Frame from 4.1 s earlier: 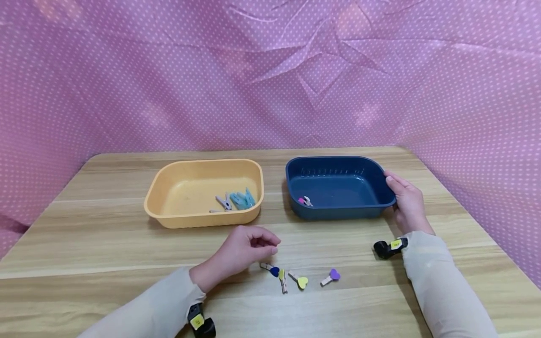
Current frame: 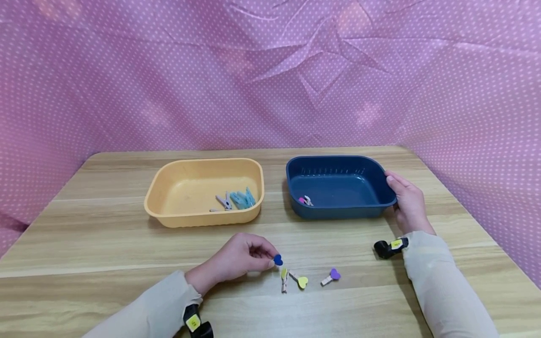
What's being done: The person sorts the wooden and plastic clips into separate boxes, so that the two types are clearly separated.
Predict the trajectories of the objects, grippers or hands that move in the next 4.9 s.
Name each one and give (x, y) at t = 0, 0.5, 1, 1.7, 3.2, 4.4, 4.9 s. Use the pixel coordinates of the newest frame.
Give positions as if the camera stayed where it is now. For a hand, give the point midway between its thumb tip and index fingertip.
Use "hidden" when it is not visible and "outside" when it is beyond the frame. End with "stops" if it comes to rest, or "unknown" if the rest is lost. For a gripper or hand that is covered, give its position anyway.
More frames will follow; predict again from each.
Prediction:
wooden clip with blue heart: (277, 260) (278, 246) (280, 240) (284, 228) (294, 208) (303, 192) (306, 189)
left hand: (272, 260) (273, 248) (275, 240) (281, 228) (290, 209) (298, 192) (302, 189)

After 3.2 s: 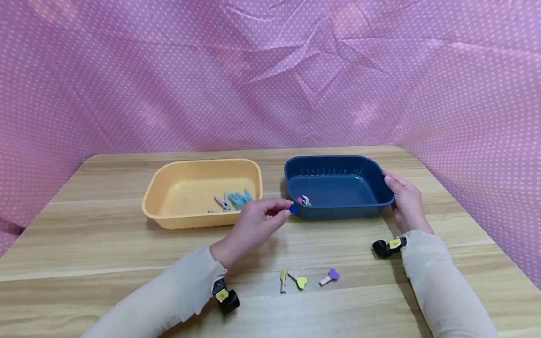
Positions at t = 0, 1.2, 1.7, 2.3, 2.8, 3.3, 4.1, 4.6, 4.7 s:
wooden clip with blue heart: (292, 208) (301, 193) (304, 189) (306, 186) hidden hidden hidden hidden hidden
left hand: (289, 210) (297, 193) (300, 189) (302, 187) (301, 187) (300, 188) (298, 197) (293, 200) (293, 202)

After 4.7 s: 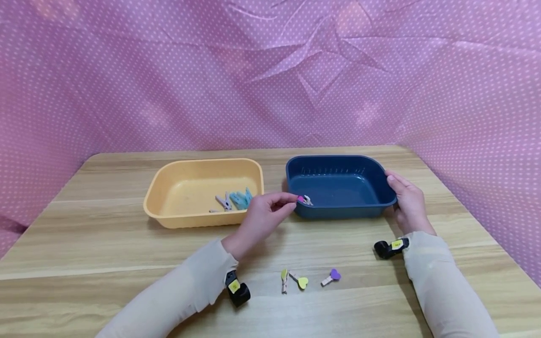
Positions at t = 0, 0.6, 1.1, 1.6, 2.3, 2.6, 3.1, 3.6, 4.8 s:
left hand: (294, 202) (293, 213) (291, 221) (288, 232) (290, 256) (289, 266) (288, 275) (288, 280) (288, 279)

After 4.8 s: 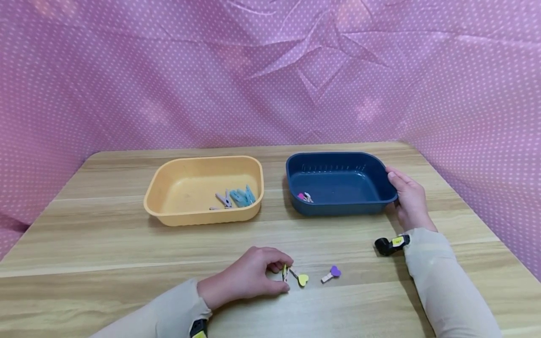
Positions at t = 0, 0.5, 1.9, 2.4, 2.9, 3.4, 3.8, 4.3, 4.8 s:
wooden clip with yellow heart: (286, 275) (285, 271) (282, 250) (285, 242) (284, 230) (286, 219) (288, 214) (290, 206) (290, 200)
left hand: (288, 276) (287, 271) (284, 247) (286, 241) (286, 228) (286, 219) (289, 212) (290, 204) (291, 198)

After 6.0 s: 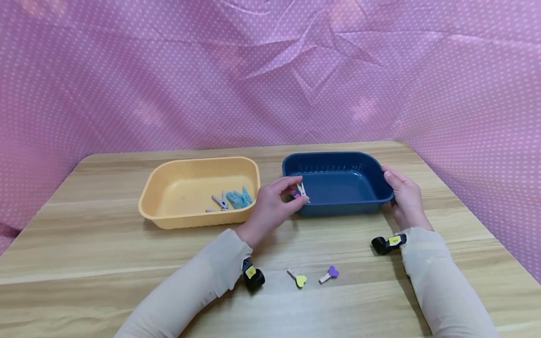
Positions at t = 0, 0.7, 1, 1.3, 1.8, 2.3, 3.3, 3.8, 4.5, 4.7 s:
left hand: (302, 188) (301, 185) (300, 187) (298, 190) (297, 196) (296, 202) (302, 231) (300, 253) (299, 274) (298, 276)

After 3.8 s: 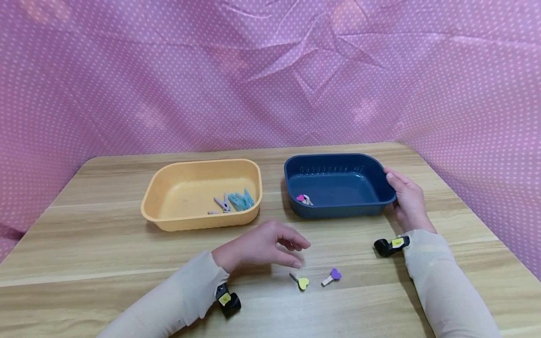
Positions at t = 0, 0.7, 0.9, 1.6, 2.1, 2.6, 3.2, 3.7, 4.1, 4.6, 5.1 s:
wooden clip with yellow heart: (300, 282) (300, 282) (300, 282) (302, 283) (304, 280) (306, 276) (307, 270) (308, 259) (309, 252) (308, 244) (308, 235)
left hand: (302, 256) (301, 277) (301, 279) (301, 281) (302, 278) (304, 274) (304, 268) (305, 260) (305, 251) (305, 244) (305, 235)

